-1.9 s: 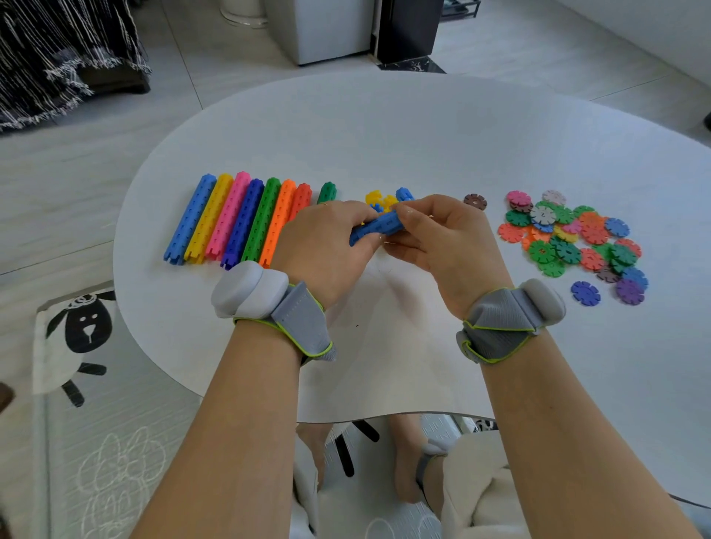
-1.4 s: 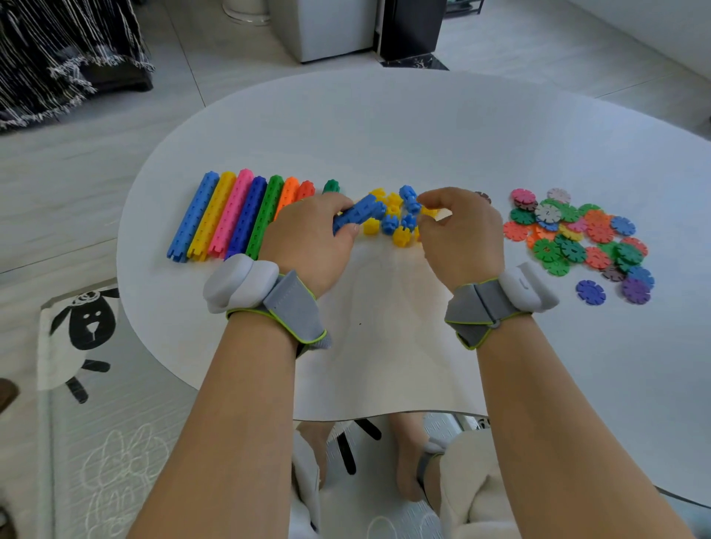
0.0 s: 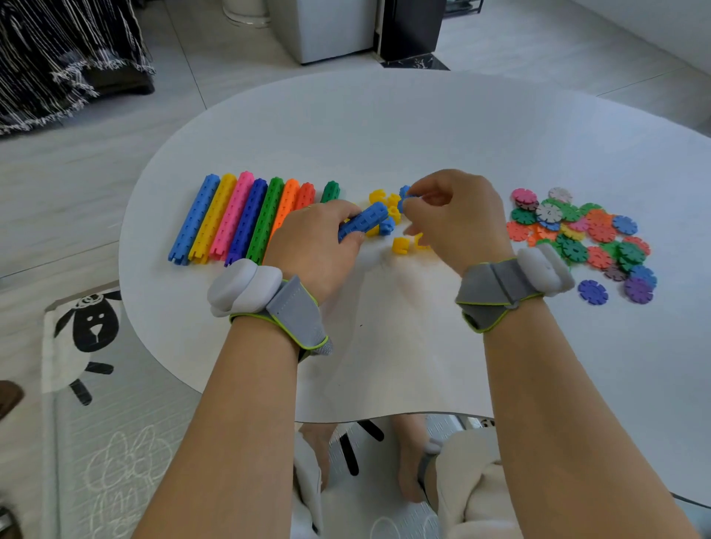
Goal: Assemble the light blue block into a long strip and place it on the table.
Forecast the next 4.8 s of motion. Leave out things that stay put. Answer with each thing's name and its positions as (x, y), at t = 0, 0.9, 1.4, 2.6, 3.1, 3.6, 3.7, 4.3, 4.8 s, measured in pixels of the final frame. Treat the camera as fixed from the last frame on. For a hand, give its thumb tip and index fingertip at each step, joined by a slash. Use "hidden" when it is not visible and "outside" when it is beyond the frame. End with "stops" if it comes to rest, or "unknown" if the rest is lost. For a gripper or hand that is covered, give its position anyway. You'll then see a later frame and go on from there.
light blue block strip: (362, 221) (365, 216) (356, 220) (370, 220) (369, 222) (347, 218) (343, 216) (346, 218) (357, 213)
small light blue block: hidden hidden hidden hidden hidden hidden (408, 208) (385, 189) (388, 196)
left hand: (360, 224)/(364, 205) (362, 221)/(366, 207) (352, 223)/(354, 212) (363, 226)/(367, 212) (363, 227)/(368, 218) (338, 222)/(342, 213) (335, 220)/(339, 212) (338, 220)/(342, 210) (347, 218)/(348, 208)
right hand: (410, 204)/(404, 198) (412, 196)/(392, 185) (389, 222)/(384, 212) (404, 189)/(397, 194) (399, 200)/(391, 197) (412, 208)/(388, 188) (394, 209)/(379, 190) (389, 188)/(393, 192) (394, 190)/(388, 191)

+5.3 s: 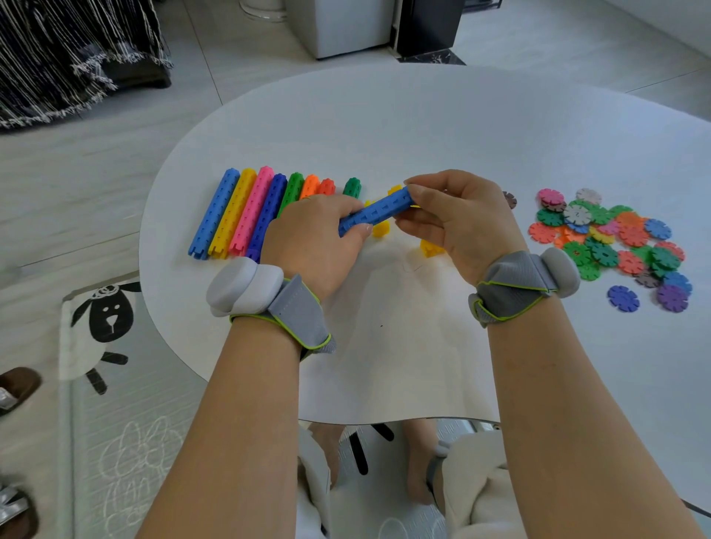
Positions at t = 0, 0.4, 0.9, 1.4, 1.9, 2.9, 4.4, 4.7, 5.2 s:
light blue block strip: (377, 211) (383, 208) (380, 196) (385, 196) (384, 201) (392, 203) (377, 195) (387, 197) (389, 191)
small light blue block: hidden hidden (429, 202) (429, 202) (417, 200) (431, 180) hidden hidden hidden
small light blue block: (428, 188) (428, 188) (428, 188) (428, 188) (428, 188) hidden (426, 188) (433, 168) (434, 166)
left hand: (368, 213)/(368, 206) (374, 216)/(376, 208) (367, 206)/(369, 195) (371, 205)/(372, 192) (372, 210)/(374, 197) (374, 215)/(378, 201) (363, 206)/(365, 192) (369, 210)/(373, 196) (373, 208)/(376, 200)
right hand: (415, 192)/(406, 189) (422, 186)/(407, 178) (472, 181)/(465, 165) (427, 201)/(439, 173) (416, 200)/(423, 193) (436, 177)/(433, 183) (426, 188)/(424, 173) (435, 166)/(431, 161) (440, 164)/(432, 161)

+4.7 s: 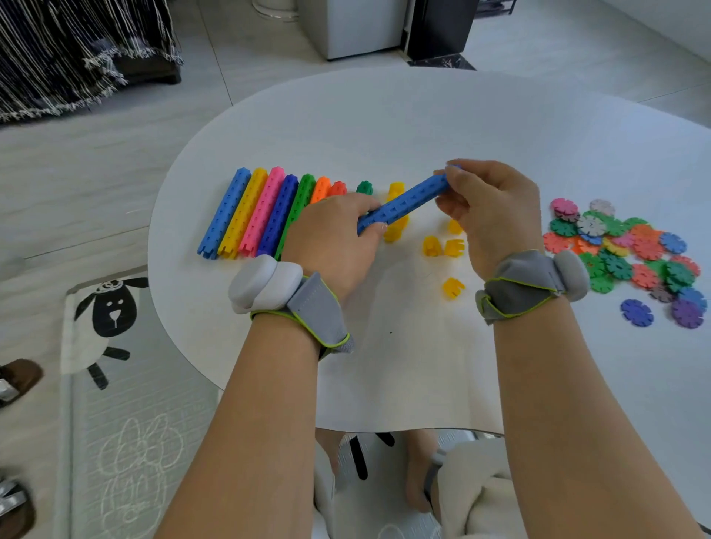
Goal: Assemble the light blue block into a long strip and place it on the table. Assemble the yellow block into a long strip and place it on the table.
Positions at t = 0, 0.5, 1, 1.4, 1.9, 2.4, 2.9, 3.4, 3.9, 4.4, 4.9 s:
light blue block strip: (403, 203) (404, 198) (392, 202) (399, 194) (386, 211) (391, 207) (375, 203) (377, 189) stops
yellow block strip: hidden hidden hidden hidden hidden hidden hidden hidden (439, 246) (433, 229) (435, 230)
small yellow block: (452, 289) (452, 289) (452, 289) (452, 289) hidden hidden hidden (464, 291) (474, 250) (479, 221) hidden
left hand: (382, 215)/(386, 200) (386, 213)/(389, 205) (366, 212)/(372, 203) (346, 196)/(344, 155) (367, 219)/(380, 190) (349, 226)/(372, 199) (374, 233)/(383, 205) (413, 243)/(422, 207) (425, 246)/(440, 233) (429, 231)/(439, 208) (433, 234)/(440, 218)
right hand: (449, 172)/(445, 167) (455, 170)/(447, 167) (446, 181)/(433, 177) (431, 203)/(434, 195) (395, 238)/(385, 215) (394, 225)/(393, 206) (426, 241)/(409, 223) (427, 287)/(434, 265) (456, 250)/(443, 236) (450, 246)/(454, 224) (452, 233)/(445, 213)

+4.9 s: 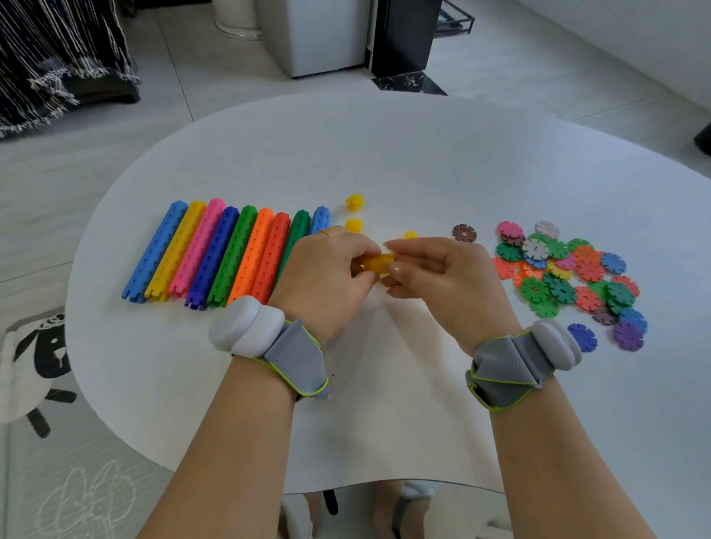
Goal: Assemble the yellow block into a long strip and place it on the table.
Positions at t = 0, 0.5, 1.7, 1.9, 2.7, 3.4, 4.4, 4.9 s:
yellow block strip: (377, 263) (335, 247) (346, 250) (347, 250) (344, 251) (326, 243) (340, 240) (342, 243)
left hand: (375, 267)/(382, 250) (331, 249)/(337, 234) (349, 254)/(356, 229) (351, 252)/(358, 227) (349, 249)/(357, 226) (328, 245)/(334, 223) (334, 243)/(343, 222) (347, 242)/(353, 229)
right hand: (394, 266)/(385, 246) (352, 267)/(353, 239) (374, 246)/(364, 234) (374, 243)/(362, 234) (367, 241)/(359, 243) (364, 253)/(355, 235) (367, 230)/(369, 231) (365, 226)/(362, 224)

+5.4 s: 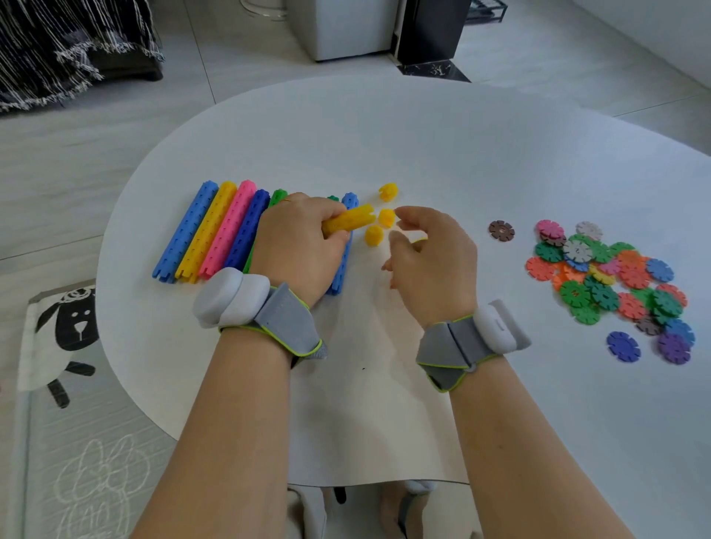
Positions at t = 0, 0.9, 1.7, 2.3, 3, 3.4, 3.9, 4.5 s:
yellow block strip: (348, 220) (373, 230) (396, 236) (368, 229) (346, 226) (363, 232) (383, 230) (398, 237)
small yellow block: (373, 236) (412, 224) (430, 231) hidden hidden hidden hidden hidden
small yellow block: (387, 218) (387, 218) (387, 218) (387, 218) (386, 221) (401, 214) (419, 219) hidden
left hand: (345, 221)/(350, 209) (369, 233)/(375, 206) (393, 240)/(397, 224) (367, 231)/(372, 209) (343, 225)/(346, 215) (358, 232)/(362, 215) (373, 234)/(378, 215) (396, 237)/(394, 226)
right hand: (397, 229)/(390, 211) (417, 218)/(420, 211) (429, 213)/(430, 225) (425, 200)/(407, 193) (390, 223)/(385, 208) (413, 216)/(408, 197) (427, 212)/(413, 214) (440, 226)/(429, 218)

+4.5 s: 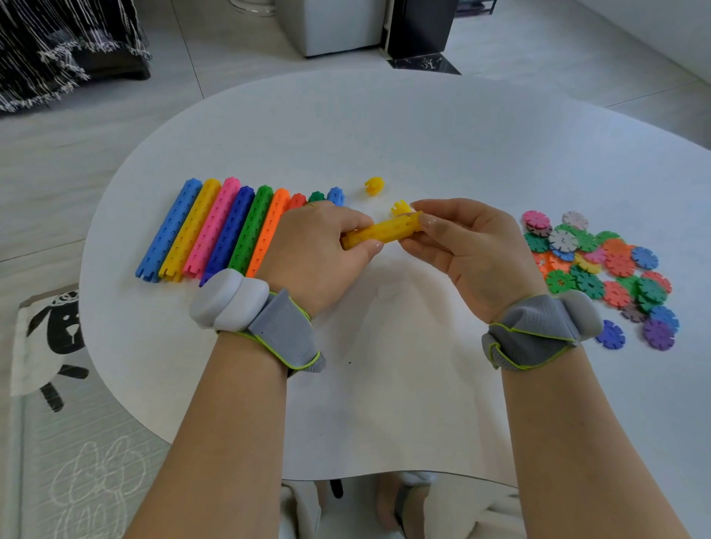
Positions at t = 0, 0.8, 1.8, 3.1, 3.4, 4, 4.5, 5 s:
small yellow block: hidden hidden hidden (432, 235) (440, 218) (424, 222) hidden hidden
right hand: (424, 219)/(413, 211) (425, 216)/(409, 210) (426, 224)/(417, 212) (425, 235)/(422, 221) (442, 217)/(436, 203) (427, 213)/(425, 206) (434, 215)/(444, 181) (445, 209)/(440, 201)

